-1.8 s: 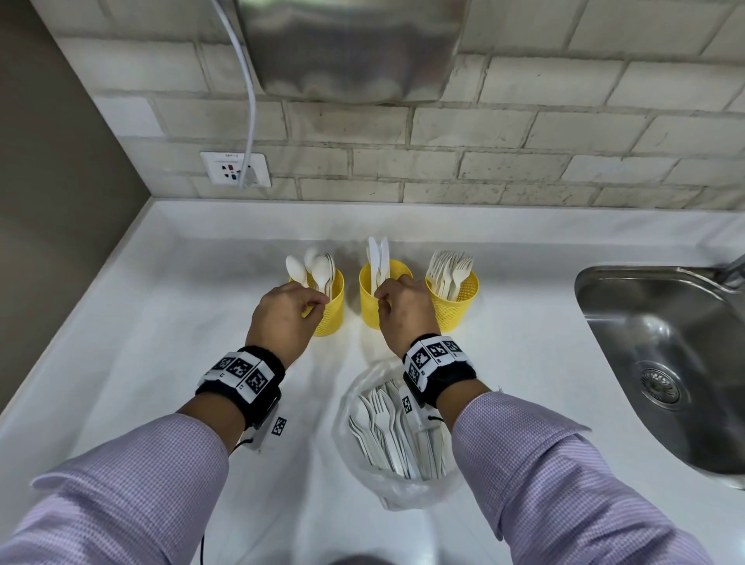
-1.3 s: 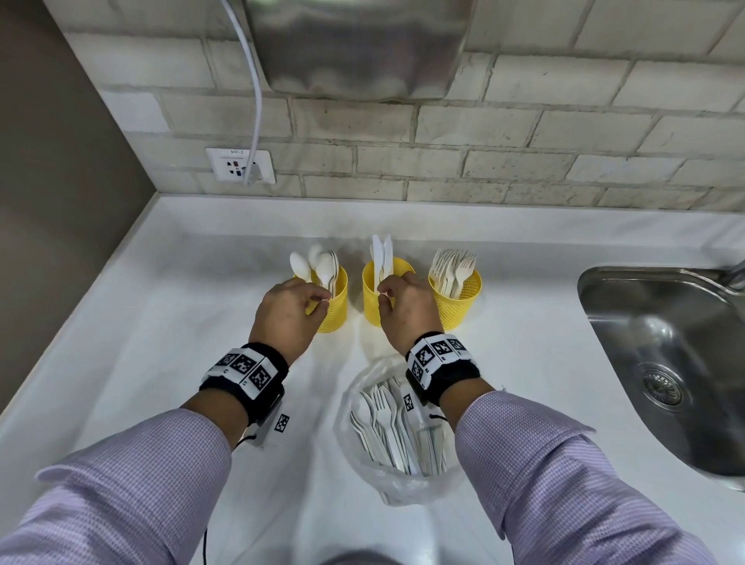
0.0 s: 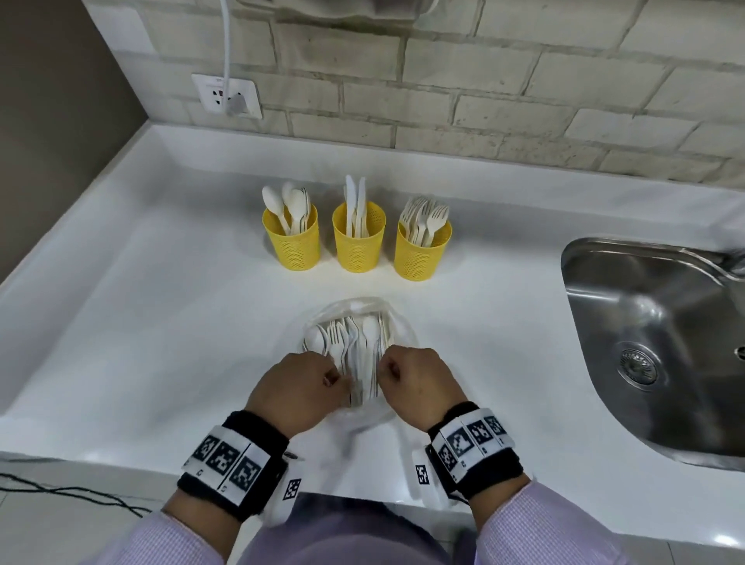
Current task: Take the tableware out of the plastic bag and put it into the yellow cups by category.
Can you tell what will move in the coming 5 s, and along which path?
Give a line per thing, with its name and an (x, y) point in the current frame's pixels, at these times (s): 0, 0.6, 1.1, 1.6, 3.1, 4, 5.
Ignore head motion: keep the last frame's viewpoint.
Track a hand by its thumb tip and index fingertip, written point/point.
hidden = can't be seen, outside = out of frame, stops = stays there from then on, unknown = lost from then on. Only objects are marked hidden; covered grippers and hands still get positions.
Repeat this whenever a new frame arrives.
left hand: (348, 376)/(329, 397) (340, 373)/(317, 387) (337, 373)/(312, 387) (332, 368)/(312, 385) (362, 337)/(356, 358) (363, 366)/(340, 370) (352, 366)/(336, 371)
right hand: (387, 367)/(385, 379) (366, 367)/(389, 382) (366, 367)/(384, 380) (368, 365)/(386, 376) (361, 371)/(357, 377) (372, 364)/(381, 360) (354, 364)/(378, 377)

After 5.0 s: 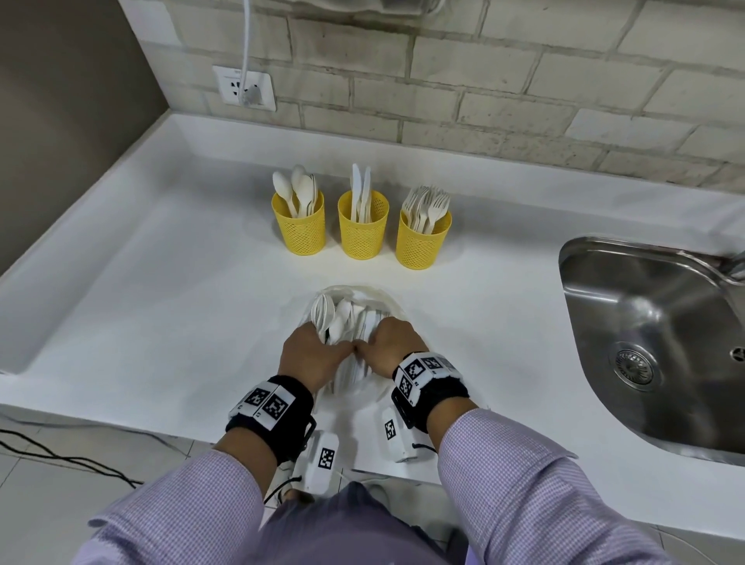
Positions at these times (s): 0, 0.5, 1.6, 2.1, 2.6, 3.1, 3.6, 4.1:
bunch of white plastic cutlery: (340, 330) (338, 326) (339, 322) (337, 327) (344, 325) (348, 321) (349, 315) (317, 309)
left hand: (350, 343)/(335, 347) (346, 343)/(324, 353) (351, 341)/(331, 352) (344, 333)/(323, 346) (351, 341)/(359, 337) (369, 344)/(366, 331) (369, 346)/(367, 316) (337, 320)/(333, 336)
right hand: (353, 342)/(375, 354) (356, 346)/(367, 350) (361, 340)/(364, 345) (353, 334)/(369, 345) (364, 336)/(367, 340) (361, 324)/(366, 338) (376, 288)/(360, 273) (365, 315)/(357, 325)

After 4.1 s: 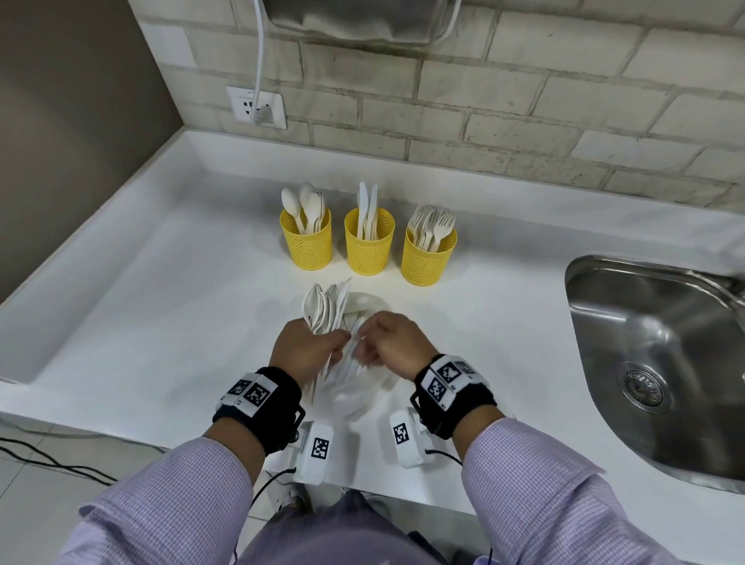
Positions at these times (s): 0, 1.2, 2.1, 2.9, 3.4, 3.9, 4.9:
bunch of white plastic cutlery: (322, 326) (315, 341) (331, 328) (336, 318) (344, 295) (354, 298) (364, 295)
left hand: (341, 338)/(337, 354) (339, 349)/(339, 366) (348, 301)/(360, 311) (363, 291)/(366, 304) (371, 274)/(370, 279) (390, 301)/(387, 285) (399, 300)/(391, 286)
right hand: (369, 333)/(362, 343) (352, 356)/(363, 351) (358, 334)/(360, 343) (352, 317)/(347, 315) (328, 353)/(337, 302) (340, 340)/(334, 324) (421, 209)/(405, 200)

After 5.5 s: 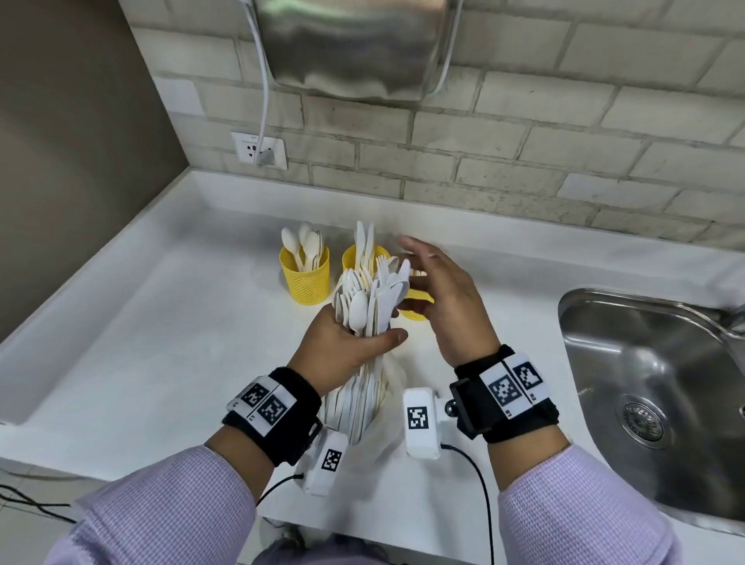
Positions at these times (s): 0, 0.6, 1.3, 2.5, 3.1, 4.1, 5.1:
bunch of white plastic cutlery: (364, 330) (375, 331) (371, 326) (316, 276) (321, 269) (347, 279) (306, 289)
left hand: (400, 332)/(391, 314) (412, 349)/(404, 317) (410, 332)/(399, 315) (349, 301)/(336, 297) (348, 286)/(336, 276) (369, 300)/(349, 257) (331, 313)/(315, 279)
right hand: (423, 251)/(395, 245) (374, 328)/(359, 314) (378, 317)/(351, 321) (352, 237)/(348, 226) (361, 231)/(356, 223) (390, 254)/(393, 249) (344, 254)/(352, 263)

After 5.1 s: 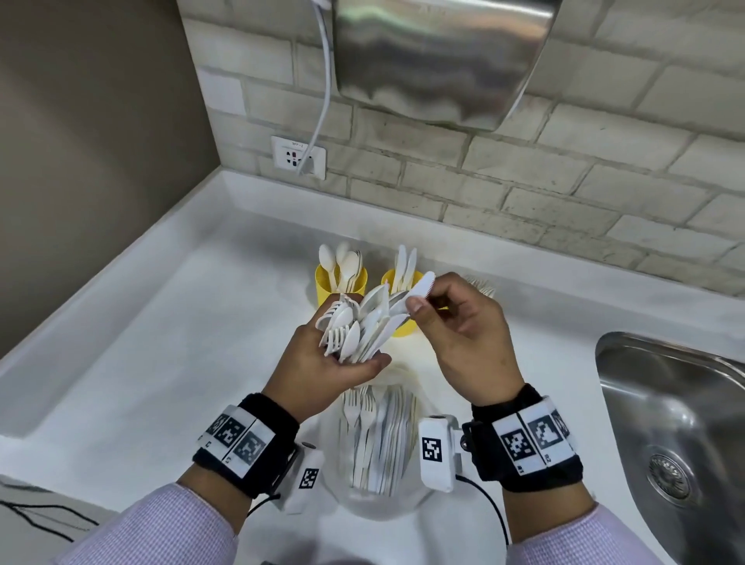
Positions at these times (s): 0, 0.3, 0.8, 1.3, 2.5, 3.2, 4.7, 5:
bunch of white plastic cutlery: (361, 326) (358, 326) (358, 312) (353, 307) (349, 308) (349, 311) (339, 325) (344, 325)
white plastic knife: (407, 297) (471, 265) (451, 282) (442, 294) (464, 274) (451, 300) (471, 270) (449, 282)
white plastic knife: hidden hidden hidden hidden (421, 281) (409, 317) (474, 271) (460, 293)
left hand: (386, 356)/(370, 316) (383, 351)/(368, 316) (366, 334)/(352, 285) (357, 329)/(344, 284) (352, 334)/(340, 290) (349, 340)/(338, 300) (371, 337)/(377, 341) (381, 332)/(391, 330)
right hand: (413, 297)/(418, 305) (509, 248)/(503, 251) (412, 286)/(413, 294) (405, 302)/(403, 287) (446, 257)/(445, 263) (400, 318)/(395, 303) (451, 245)/(443, 301) (413, 262)/(419, 295)

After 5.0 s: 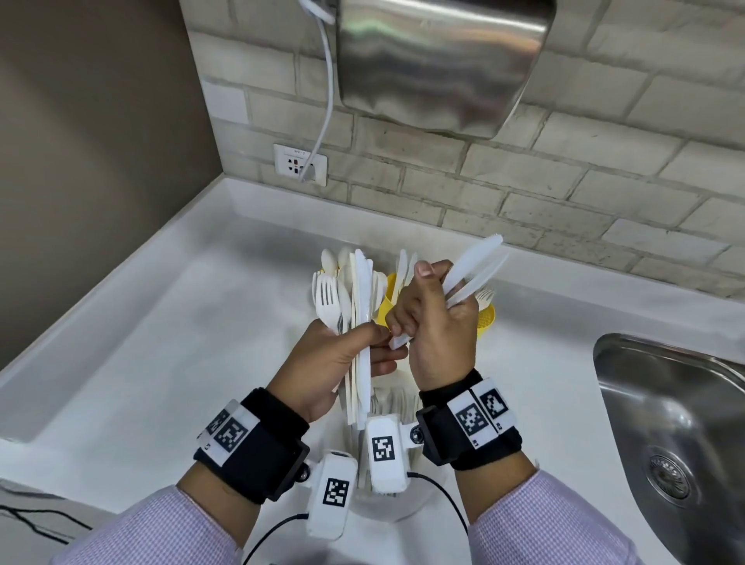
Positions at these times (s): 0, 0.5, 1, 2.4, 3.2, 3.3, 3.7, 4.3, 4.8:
bunch of white plastic cutlery: (349, 326) (354, 311) (361, 311) (357, 304) stops
white plastic knife: (452, 283) (446, 277) (445, 266) (459, 265) (450, 259) (447, 260) (456, 254) (470, 259) (486, 261)
white plastic knife: (462, 294) (466, 285) (466, 272) (473, 272) (458, 259) (454, 260) (463, 254) (475, 259) (489, 264)
left hand: (386, 333)/(395, 331) (387, 343)/(382, 338) (390, 335)/(387, 321) (377, 325)/(382, 304) (373, 320)/(382, 314) (380, 322)/(385, 313) (388, 319)/(382, 312) (377, 317)/(377, 311) (377, 318)/(380, 312)
right hand: (416, 264)/(423, 295) (405, 286)/(403, 286) (422, 271)/(426, 281) (418, 271)/(437, 298) (405, 262)/(419, 287) (405, 261)/(417, 290) (419, 261)/(429, 282) (433, 256)/(422, 267) (452, 248)/(434, 261)

